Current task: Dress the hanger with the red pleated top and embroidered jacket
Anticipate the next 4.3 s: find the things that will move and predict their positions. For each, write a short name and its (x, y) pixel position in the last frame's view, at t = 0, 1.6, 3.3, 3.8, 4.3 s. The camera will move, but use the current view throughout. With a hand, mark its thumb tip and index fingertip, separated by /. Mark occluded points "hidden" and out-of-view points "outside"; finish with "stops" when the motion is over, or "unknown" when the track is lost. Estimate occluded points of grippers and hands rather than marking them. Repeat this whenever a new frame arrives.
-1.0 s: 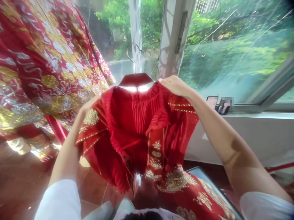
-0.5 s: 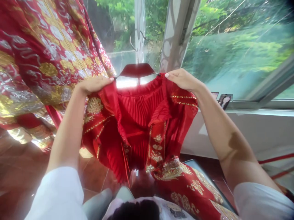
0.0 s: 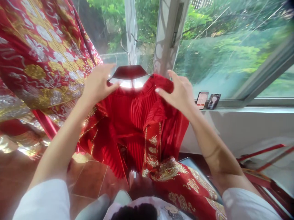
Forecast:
left hand: (123, 82)/(122, 73) (148, 75)/(148, 76) (98, 97)/(99, 93) (95, 94)/(97, 92) (93, 106)/(92, 99)
right hand: (159, 90)/(165, 72) (177, 74)/(181, 84) (180, 67)/(179, 77) (168, 78)/(167, 81) (179, 87)/(177, 91)

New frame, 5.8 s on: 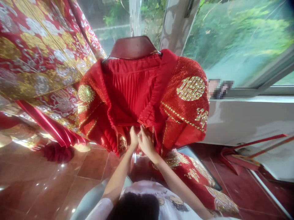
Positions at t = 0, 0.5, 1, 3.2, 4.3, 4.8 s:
red pleated top with drawstring: (140, 110) (138, 110) (139, 108) (137, 113) (139, 118) (139, 111)
left hand: (141, 128)/(140, 127) (139, 129)/(138, 127) (136, 146)/(138, 148) (132, 134)/(131, 137) (90, 56)/(94, 76) (139, 118)/(138, 119)
right hand: (139, 135)/(137, 127) (140, 126)/(140, 127) (135, 144)/(137, 148) (178, 103)/(172, 102) (168, 50)/(174, 67) (140, 111)/(143, 116)

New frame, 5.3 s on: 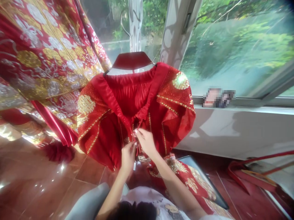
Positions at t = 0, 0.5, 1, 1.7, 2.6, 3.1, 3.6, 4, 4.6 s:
red pleated top with drawstring: (136, 117) (137, 117) (134, 115) (134, 115) (137, 118) (136, 121) (139, 126) (135, 127) (135, 123)
left hand: (135, 143)/(138, 143) (126, 137)/(130, 134) (130, 129)/(131, 122) (127, 132)/(119, 124) (107, 139)/(108, 134) (130, 124)/(126, 121) (79, 91)/(59, 90) (50, 83)/(28, 86) (64, 80)/(66, 92)
right hand: (135, 131)/(134, 134) (132, 135)/(132, 139) (134, 138)/(132, 142) (130, 137)/(130, 141) (132, 137)/(132, 141) (139, 123)/(139, 119) (184, 79)/(177, 86) (191, 64)/(186, 71) (169, 87)/(164, 88)

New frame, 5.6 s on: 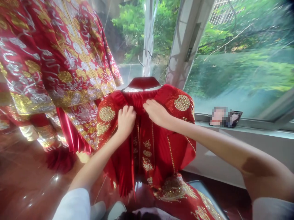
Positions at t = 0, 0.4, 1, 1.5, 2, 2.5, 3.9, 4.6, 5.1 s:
left hand: (134, 114)/(135, 116) (136, 108)/(139, 112) (126, 97)/(119, 101) (120, 103)/(121, 105) (137, 103)/(135, 105) (140, 106)/(141, 107) (134, 105)/(132, 104) (124, 100)/(127, 101) (122, 95)/(121, 90)
right hand: (151, 109)/(146, 111) (150, 108)/(148, 111) (167, 97)/(160, 91) (154, 113)/(149, 86) (142, 102)/(144, 80) (145, 104)/(143, 86) (146, 104)/(147, 96) (134, 106)/(136, 109) (137, 106)/(141, 109)

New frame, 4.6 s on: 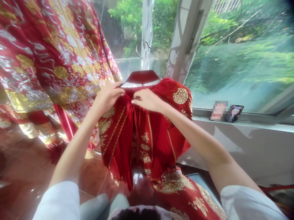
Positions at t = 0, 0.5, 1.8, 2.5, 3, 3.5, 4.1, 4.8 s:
left hand: (122, 95)/(125, 96) (119, 89)/(118, 85) (122, 89)/(122, 88) (118, 83)/(114, 91) (120, 86)/(115, 90) (110, 94)/(104, 100) (111, 93)/(108, 93) (129, 97)/(123, 104)
right hand: (133, 101)/(135, 104) (136, 101)/(139, 104) (134, 97)/(134, 103) (133, 90)/(132, 95) (172, 81)/(180, 91) (176, 83)/(178, 92) (179, 85)/(180, 91) (149, 95)/(158, 101)

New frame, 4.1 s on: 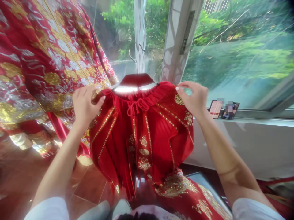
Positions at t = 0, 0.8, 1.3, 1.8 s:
left hand: (106, 98)/(103, 98) (124, 102)/(119, 109) (106, 93)/(102, 98) (101, 103)/(97, 103)
right hand: (175, 87)/(176, 93) (146, 99)/(155, 105) (179, 87)/(180, 89) (198, 97)/(195, 99)

